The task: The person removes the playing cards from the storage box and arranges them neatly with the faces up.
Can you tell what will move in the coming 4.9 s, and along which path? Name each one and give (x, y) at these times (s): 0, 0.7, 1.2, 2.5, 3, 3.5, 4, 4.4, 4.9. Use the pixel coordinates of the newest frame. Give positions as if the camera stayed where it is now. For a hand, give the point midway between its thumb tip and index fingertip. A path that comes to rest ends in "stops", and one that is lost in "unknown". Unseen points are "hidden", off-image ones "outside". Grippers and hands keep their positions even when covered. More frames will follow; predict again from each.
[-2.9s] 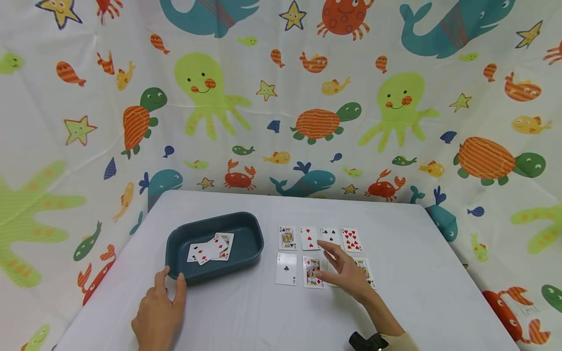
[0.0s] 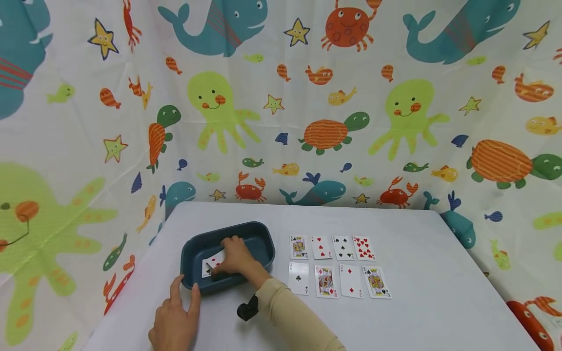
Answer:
four of diamonds playing card: (216, 260) (219, 251) (230, 246) (283, 308) (296, 329) (296, 329) (305, 326) stops
right hand: (211, 260) (210, 252) (226, 249) (275, 310) (289, 337) (288, 335) (275, 305) (259, 285) (242, 252)

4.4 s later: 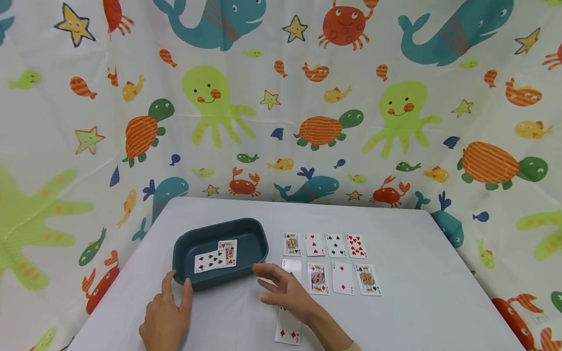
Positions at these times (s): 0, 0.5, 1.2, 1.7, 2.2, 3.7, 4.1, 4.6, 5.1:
eight of spades playing card: (210, 260) (210, 260) (210, 260) (205, 271) (201, 268) (217, 243) (233, 252) (254, 265) (284, 305)
right hand: (252, 282) (236, 249) (202, 245) (193, 259) (197, 265) (212, 245) (228, 250) (251, 266) (273, 305)

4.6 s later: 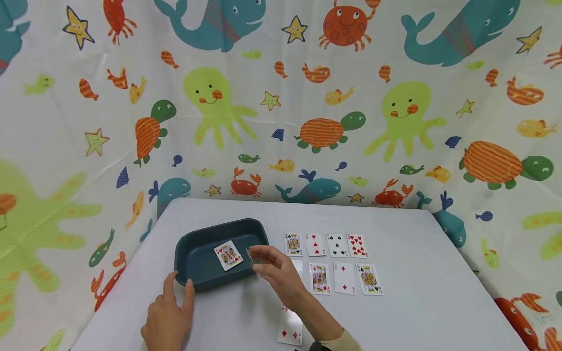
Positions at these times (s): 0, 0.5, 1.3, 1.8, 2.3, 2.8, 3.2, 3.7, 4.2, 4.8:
eight of spades playing card: (250, 256) (278, 295) (323, 333) (323, 329) stops
right hand: (248, 258) (268, 295) (311, 341) (311, 337) (296, 290) (279, 263) (255, 251) (231, 240) (219, 247) (218, 253)

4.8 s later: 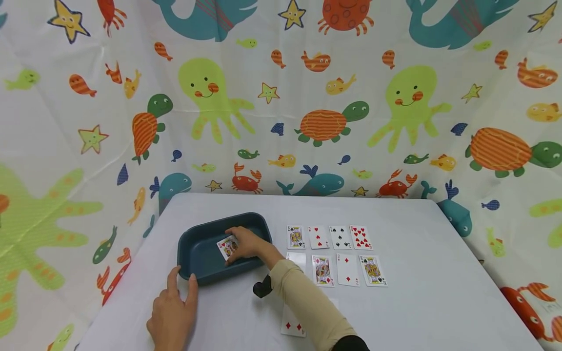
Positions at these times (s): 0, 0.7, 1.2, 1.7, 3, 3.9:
jack of hearts playing card: (228, 248) (228, 250) (225, 243) (230, 232) (310, 298) (357, 317)
right hand: (219, 249) (220, 251) (216, 241) (226, 233) (303, 301) (342, 319)

